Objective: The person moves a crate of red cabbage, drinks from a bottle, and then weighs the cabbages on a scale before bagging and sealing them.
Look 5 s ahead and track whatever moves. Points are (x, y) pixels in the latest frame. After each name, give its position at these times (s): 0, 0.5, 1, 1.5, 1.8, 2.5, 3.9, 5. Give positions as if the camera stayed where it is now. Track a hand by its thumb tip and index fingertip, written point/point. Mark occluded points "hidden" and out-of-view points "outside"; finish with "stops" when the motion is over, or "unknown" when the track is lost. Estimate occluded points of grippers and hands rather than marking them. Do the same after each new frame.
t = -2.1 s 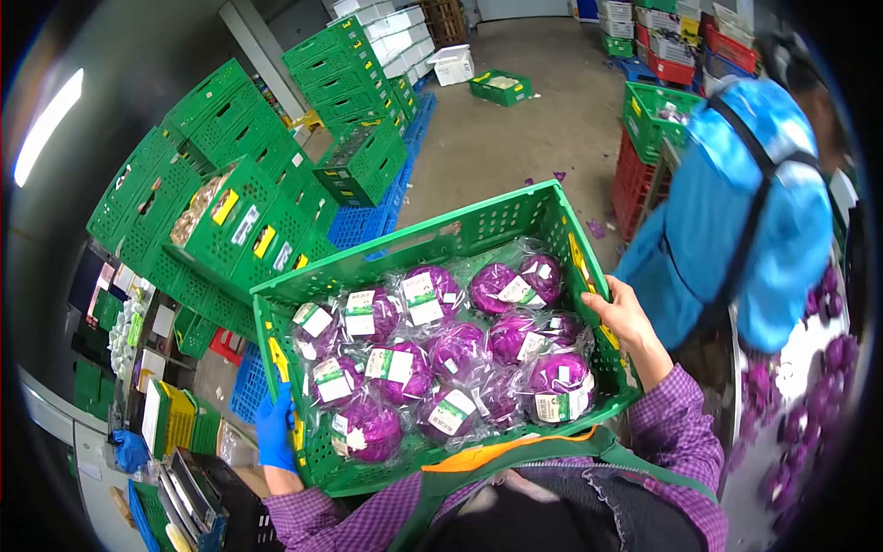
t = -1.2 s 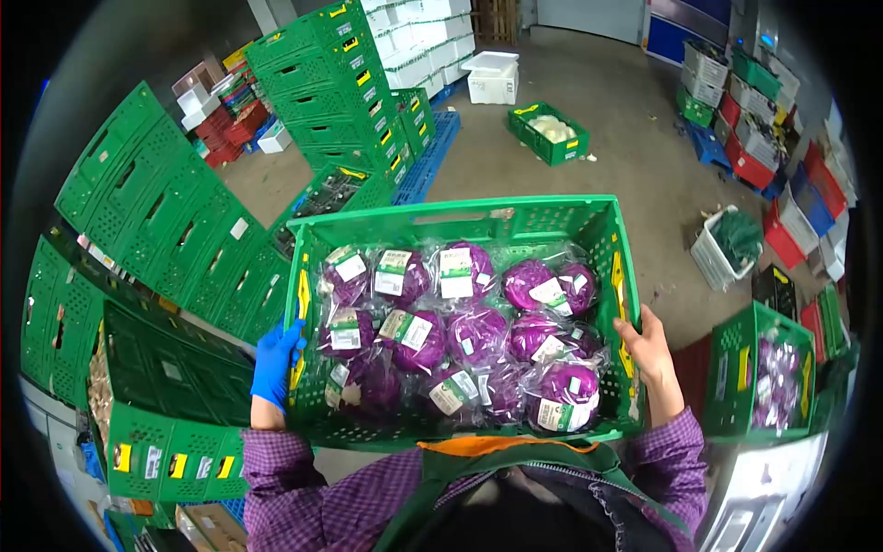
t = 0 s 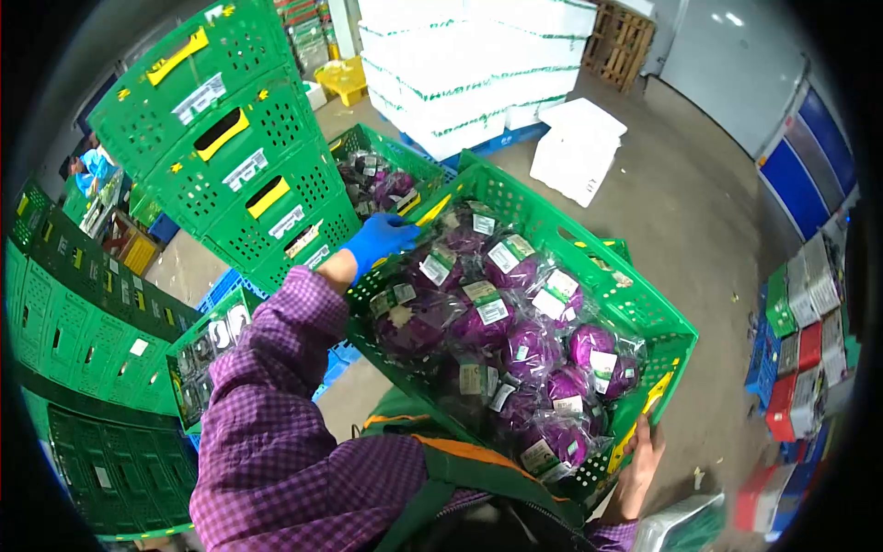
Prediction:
green crate of bagged red cabbages: (513, 335) (450, 93) (392, 65) (380, 81) (372, 77) (377, 104) (377, 90) hidden
left hand: (419, 229)/(416, 234) (417, 100)/(414, 107) (352, 64)/(350, 68) (346, 74)/(342, 78) (344, 66)/(341, 69) (346, 74)/(342, 73) (381, 163)/(374, 167) outside
right hand: (643, 418)/(644, 413) (537, 119)/(536, 128) (422, 67)/(424, 72) (395, 81)/(398, 86) (389, 81)/(390, 86) (396, 91)/(396, 95) (434, 164)/(432, 169) outside/(289, 551)

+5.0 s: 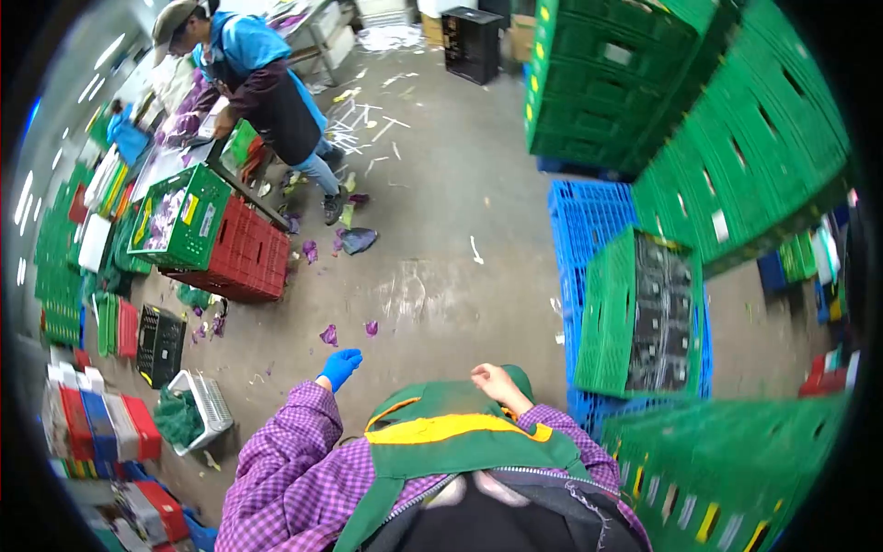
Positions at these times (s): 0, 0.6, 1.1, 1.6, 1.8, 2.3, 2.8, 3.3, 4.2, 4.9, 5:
left hand: (360, 357)/(361, 353) (378, 132)/(381, 138) (346, 21)/(346, 26) outside outside/(345, 1) outside outside outside outside stops
right hand: (474, 378)/(475, 373) (444, 69)/(444, 72) (422, 5)/(422, 8) outside outside outside outside outside outside outside outside

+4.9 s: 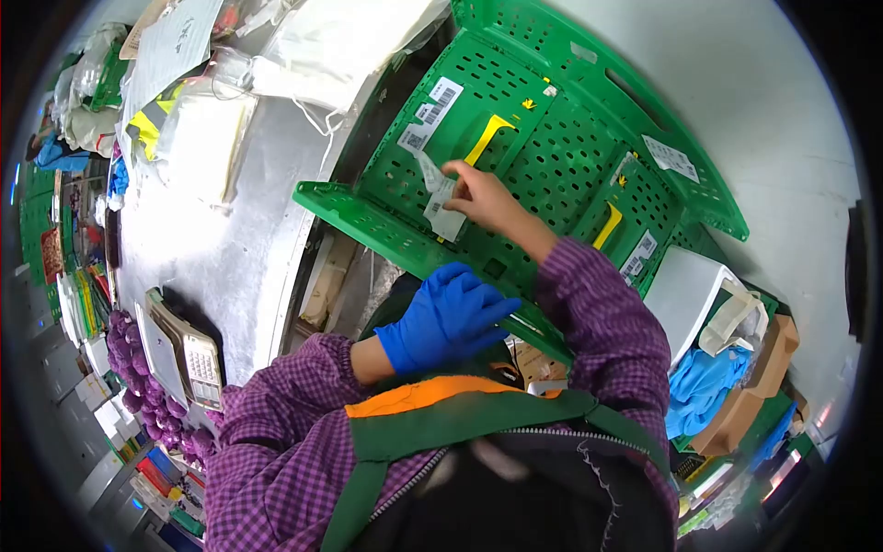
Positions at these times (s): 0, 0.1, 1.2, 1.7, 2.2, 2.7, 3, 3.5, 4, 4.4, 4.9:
empty green folding crate: (524, 172) (524, 173) (536, 183) (551, 191) (551, 185) (543, 184) (542, 193) (571, 210) stops
white paper labels: (432, 172) (429, 168) (583, 270) (668, 166) (663, 161) (691, 190) (633, 275) (653, 423) (675, 476) (654, 470) (642, 471)
white printed label: (671, 157) (671, 157) (671, 157) (671, 157) (675, 160) (640, 186) (616, 203) (613, 294) hidden hidden hidden
left hand: (499, 333)/(518, 303) (494, 328)/(514, 298) (564, 339)/(592, 312) (581, 363)/(614, 339) (583, 362)/(613, 339) (575, 373)/(606, 354) (579, 396)/(610, 382) (652, 388)/(654, 366) (667, 502)/(674, 481) (648, 478)/(649, 470) (641, 476)/(644, 466)
right hand: (448, 210)/(447, 192) (445, 193)/(443, 172) (584, 273)/(587, 259) (690, 175)/(684, 163) (694, 168)/(683, 153) (729, 192)/(717, 183) (659, 254)/(653, 257) (667, 444)/(663, 434) (669, 482)/(676, 476) (653, 487)/(655, 479) (667, 445)/(669, 443)

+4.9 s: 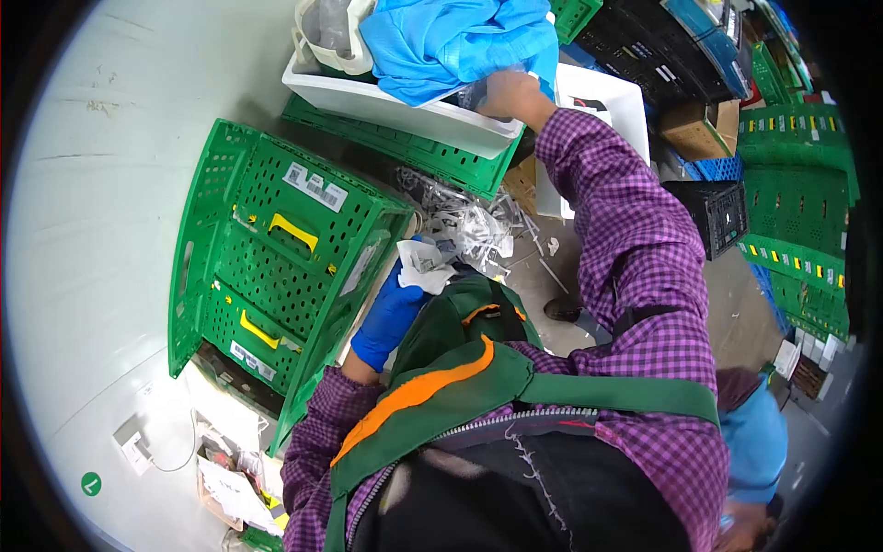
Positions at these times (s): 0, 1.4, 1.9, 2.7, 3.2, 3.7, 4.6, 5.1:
cream thermos bottle: hidden (434, 369) (475, 265) (545, 377) (612, 488) (589, 535) outside outside
light blue bottle cap: hidden (457, 409) (513, 254) (640, 363) hidden hidden hidden hidden
left hand: (418, 284)/(431, 249) outside/(424, 544) (576, 475)/(510, 376) outside unknown
right hand: (483, 114)/(497, 96) outside outside unknown

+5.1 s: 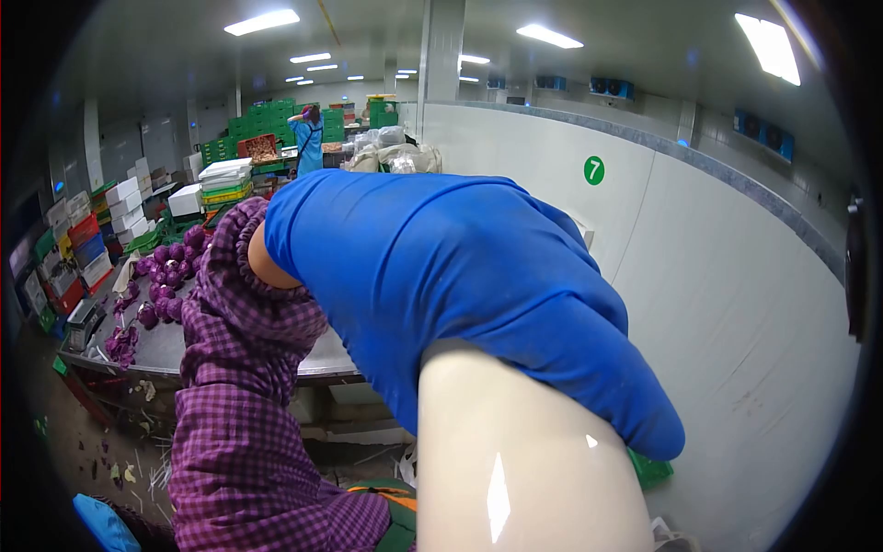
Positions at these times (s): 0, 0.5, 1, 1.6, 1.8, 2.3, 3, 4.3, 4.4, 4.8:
cream thermos bottle: (531, 462) (480, 449) (575, 364) (616, 481) (623, 492) (610, 514) (602, 527) outside outside outside
light blue bottle cap: hidden hidden (618, 448) (645, 482) (648, 496) (627, 523) (624, 533) outside outside outside
left hand: (594, 436)/(654, 439) (553, 418)/(618, 423) (543, 414)/(593, 354) (590, 502)/(620, 473) (599, 511)/(628, 484) (590, 527)/(620, 507) (575, 542)/(608, 523) outside stops
right hand: (541, 505)/(553, 481) (526, 508)/(539, 486) (613, 463)/(633, 434) (638, 497)/(652, 469) (641, 510)/(656, 484) (626, 521)/(633, 522) (615, 537)/(630, 526) outside outside outside

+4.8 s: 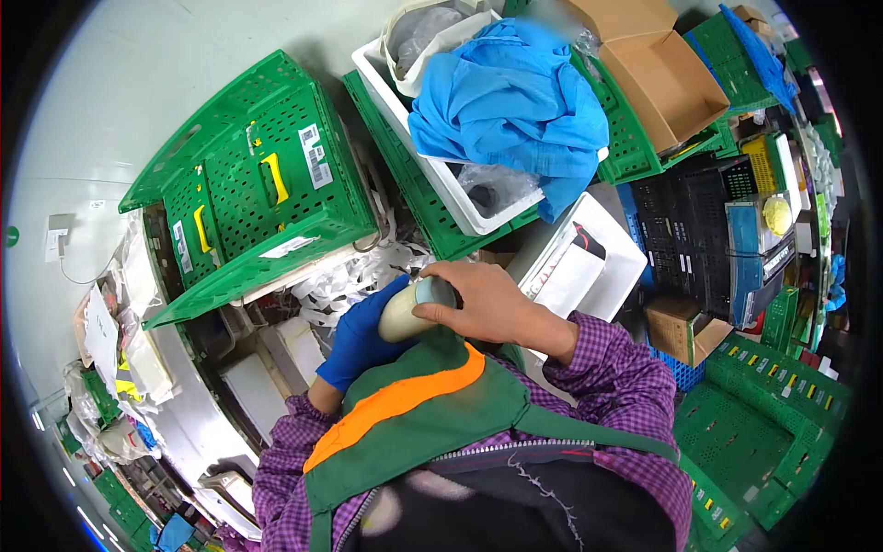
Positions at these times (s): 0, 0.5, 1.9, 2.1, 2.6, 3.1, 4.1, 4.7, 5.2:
light blue bottle cap: (435, 297) (471, 287) hidden hidden hidden hidden hidden hidden hidden
red cabbage: hidden hidden (147, 435) (147, 435) (147, 435) (147, 435) (129, 479) (98, 438) (128, 505)
small purple cabbage leaf scrap: hidden hidden (295, 426) (295, 426) (284, 427) (243, 468) hidden hidden hidden
left hand: (421, 337)/(407, 280) (416, 342)/(381, 272) (497, 464)/(488, 443) (451, 472)/(432, 455) (343, 492)/(324, 479) (188, 483)/(185, 482) (142, 509)/(129, 485) (189, 482)/(185, 466) (210, 492)/(200, 486)
right hand: (423, 323)/(426, 271) (462, 310)/(464, 258) (558, 451)/(558, 437) (493, 463)/(482, 455) (279, 476)/(265, 469) (228, 496)/(221, 491) (149, 512)/(116, 482) (107, 410)/(66, 399) (221, 485)/(213, 481)

